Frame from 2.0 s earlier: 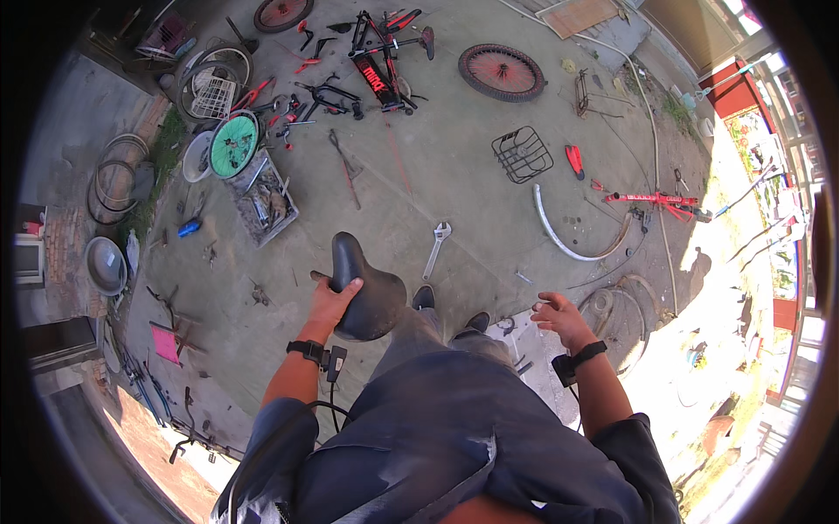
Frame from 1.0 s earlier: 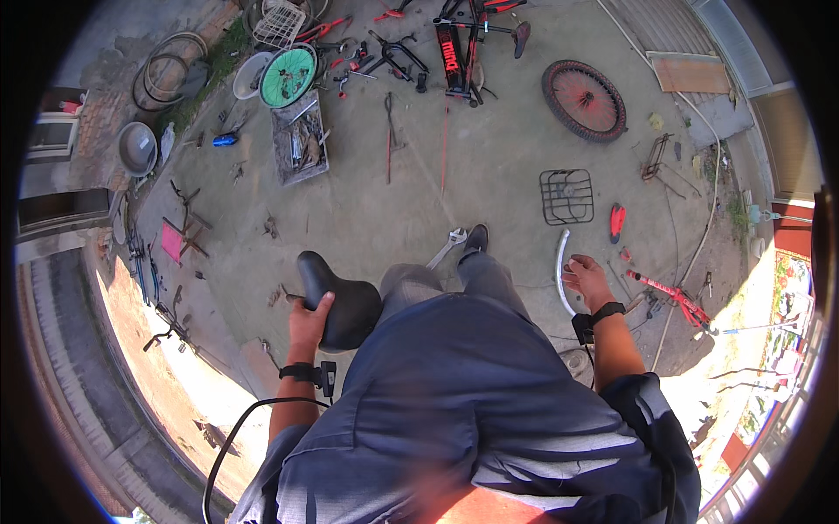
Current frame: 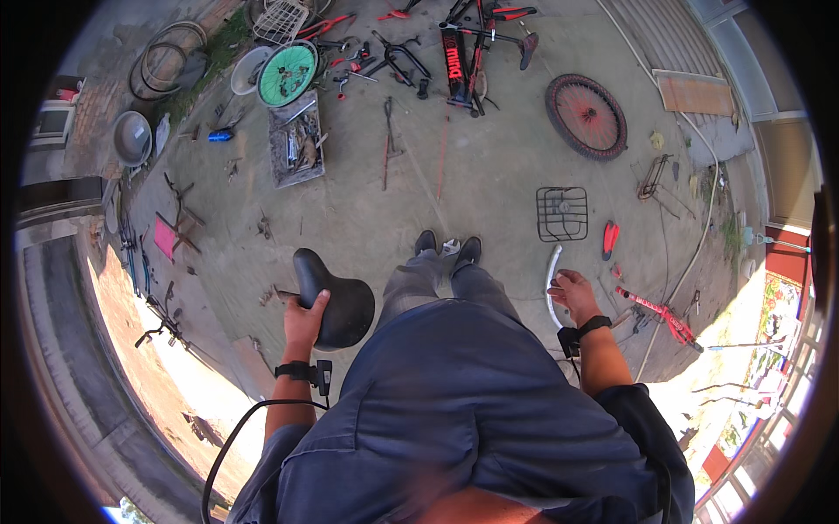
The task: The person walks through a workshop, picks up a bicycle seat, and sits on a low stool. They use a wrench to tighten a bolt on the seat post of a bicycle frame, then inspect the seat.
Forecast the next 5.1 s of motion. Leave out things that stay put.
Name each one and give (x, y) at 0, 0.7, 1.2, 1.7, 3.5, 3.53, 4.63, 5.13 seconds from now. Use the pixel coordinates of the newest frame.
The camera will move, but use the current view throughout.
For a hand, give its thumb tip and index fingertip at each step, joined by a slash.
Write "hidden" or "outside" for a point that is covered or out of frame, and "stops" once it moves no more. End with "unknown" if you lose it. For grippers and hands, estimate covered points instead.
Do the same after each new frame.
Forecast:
black bicycle saddle with seat post: (336, 303) (330, 296) (329, 292) (332, 290) (336, 257) (340, 260) (336, 273) (321, 219)
bunch of metal wrenches: hidden hidden hidden hidden hidden hidden (448, 105) (524, 122)
left hand: (327, 294)/(305, 302) (319, 287)/(297, 295) (319, 281)/(298, 288) (322, 278)/(299, 286) (332, 248)/(312, 262) (336, 252)/(315, 266) (333, 258)/(314, 275) (318, 204)/(289, 219)
right hand: (558, 275)/(556, 273) (553, 265)/(552, 264) (552, 263)/(550, 261) (555, 266)/(552, 264) (469, 111)/(474, 110) (466, 110)/(471, 108) (450, 109)/(457, 110) (519, 128)/(523, 132)

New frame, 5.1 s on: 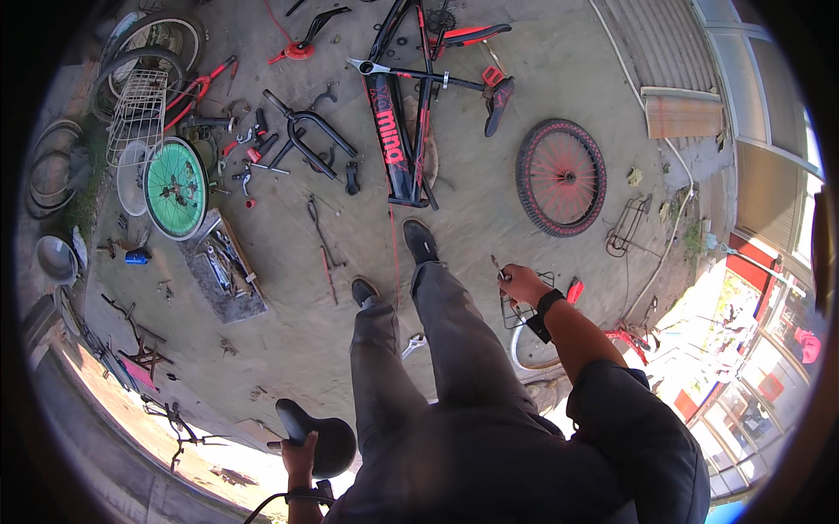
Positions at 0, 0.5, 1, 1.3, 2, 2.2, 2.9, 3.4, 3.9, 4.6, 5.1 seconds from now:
black bicycle saddle with seat post: (323, 439) (336, 432) (343, 437) (346, 445) (346, 444) (346, 444) (348, 442) (359, 429) (398, 373) (444, 234) (545, 230)
bunch of metal wrenches: (501, 271) (526, 279) (534, 311) (530, 323) (532, 335) (534, 336) (555, 329) (586, 306) (652, 257) (660, 85) outside
left hand: (315, 434)/(293, 441) (330, 430)/(309, 438) (339, 438)/(320, 444) (342, 447)/(325, 452) (345, 448)/(331, 451) (344, 448)/(331, 450) (348, 446)/(331, 447) (366, 433)/(337, 438) (413, 382)/(364, 388) (457, 224)/(398, 251) (545, 220)/(516, 250)
right hand: (496, 289)/(499, 284) (517, 286)/(521, 294) (521, 313)/(525, 321) (513, 326)/(517, 326) (515, 339)/(517, 334) (518, 341)/(520, 336) (545, 328)/(540, 326) (578, 305)/(569, 312) (647, 252)/(636, 262) (651, 79)/(644, 90) (508, 2)/(508, 4)

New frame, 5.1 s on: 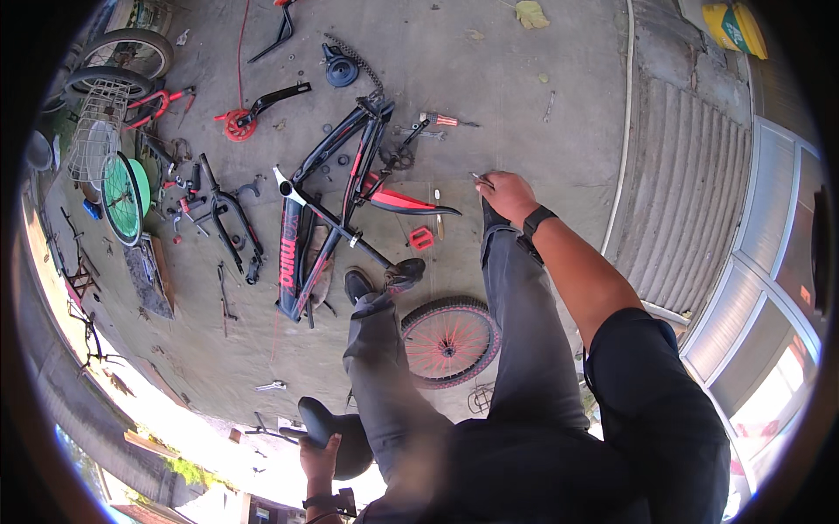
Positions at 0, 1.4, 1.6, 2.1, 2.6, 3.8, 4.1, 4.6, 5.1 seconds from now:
black bicycle saddle with seat post: (338, 438) (347, 425) (344, 421) (358, 419) (399, 447) (315, 484) (270, 488) (215, 462) (166, 441)
bunch of metal wrenches: (484, 181) (487, 157) (552, 109) (553, 122) (586, 157) (142, 319) (120, 333) (97, 336) (81, 344)
left hand: (338, 435)/(312, 436) (354, 411)/(332, 424) (353, 409)/(331, 422) (365, 413)/(342, 429) (395, 446)/(382, 461) (310, 487)/(333, 493) (265, 490)/(287, 498) (210, 463)/(229, 473) (161, 441)/(175, 448)
right hand: (478, 187)/(481, 183) (498, 159)/(499, 155) (547, 121)/(552, 122) (550, 130)/(554, 138) (588, 172)/(594, 177) (144, 324)/(152, 321) (124, 339)/(126, 333) (103, 347)/(104, 335) (86, 349)/(88, 348)

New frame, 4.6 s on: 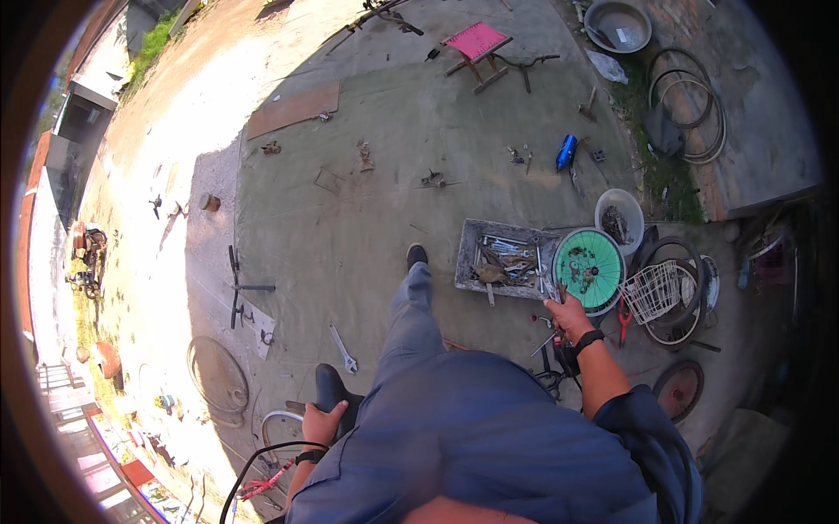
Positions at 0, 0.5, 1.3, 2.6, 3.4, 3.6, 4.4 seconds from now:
black bicycle saddle with seat post: (336, 398) (311, 259) (354, 101) outside outside outside outside
bunch of metal wrenches: (556, 293) (550, 220) (550, 63) outside outside outside outside
left hand: (345, 403)/(316, 409) (313, 252)/(287, 259) (361, 94)/(330, 107) outside outside outside outside/(426, 8)
right hand: (545, 301)/(548, 297) (539, 224)/(539, 231) (548, 67)/(548, 74) outside outside outside outside

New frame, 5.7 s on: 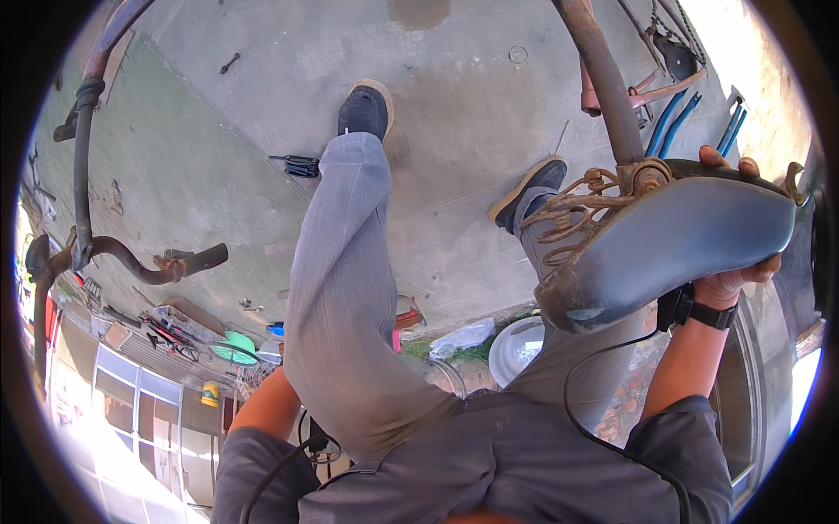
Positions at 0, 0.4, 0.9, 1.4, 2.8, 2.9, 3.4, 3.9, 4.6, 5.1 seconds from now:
black bicycle saddle with seat post: (662, 242) (677, 250) (687, 244) (672, 225) (464, 159) (465, 149) (466, 148) (476, 149) (468, 141) (468, 143)
bunch of metal wrenches: (792, 190) (796, 206) (798, 197) (788, 194) (531, 125) (517, 120) (483, 124) (484, 116) (484, 123) (485, 127)
folding stool with pink woven seat: (404, 327) (415, 357) (456, 332) (453, 308) (440, 274) (440, 274) (440, 274) (440, 274) (440, 274) (451, 317)
small rusty bolt: (229, 63) (229, 63) (229, 63) (229, 63) (235, 58) (240, 60) (265, 71) outside hidden hidden
left hand: (357, 330)/(356, 309) (391, 362)/(392, 343) (436, 339)/(434, 321) (431, 283)/(425, 263) (254, 73)/(245, 63) (256, 70)/(248, 64) (269, 55)/(264, 52) outside (236, 223)/(244, 209) (388, 344)/(389, 338)
right hand: (771, 273)/(729, 154) (778, 284)/(742, 169) (784, 273)/(745, 165) (764, 264)/(731, 147) (497, 182)/(506, 127) (490, 169)/(501, 115) (477, 166)/(481, 118) (476, 157)/(484, 114) (477, 161)/(482, 119) (480, 163)/(484, 121)

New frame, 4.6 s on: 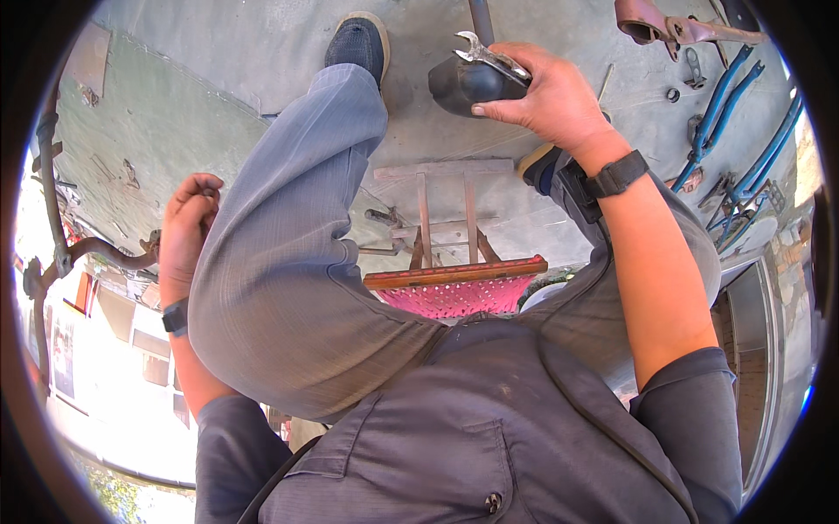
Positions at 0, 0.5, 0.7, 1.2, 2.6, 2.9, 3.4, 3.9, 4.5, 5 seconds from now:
black bicycle saddle with seat post: (472, 83) (473, 86) (473, 86) (473, 87) (468, 82) (486, 90) (505, 104) stops
bunch of metal wrenches: (492, 59) (495, 63) (494, 66) (490, 69) (475, 61) (499, 46) (544, 56) (698, 264) (783, 369) (803, 303)
folding stool with pink woven seat: (454, 284) (458, 288) (466, 294) (469, 291) (481, 253) (479, 235) stops
small rusty bolt: hidden hidden hidden hidden hidden hidden hidden (629, 405) hidden (735, 487)
left hand: (210, 199)/(219, 183) (391, 315)/(393, 306) (410, 326)/(413, 316) (410, 323)/(414, 311) (356, 224)/(355, 208) (280, 202)/(286, 189) (72, 285)/(69, 250) unknown
right hand: (483, 107)/(490, 54) (488, 110)/(493, 56) (489, 110)/(493, 57) (488, 113)/(495, 58) (475, 112)/(480, 57) (488, 104)/(500, 44) (520, 92)/(526, 61) (735, 258)/(693, 198) unknown

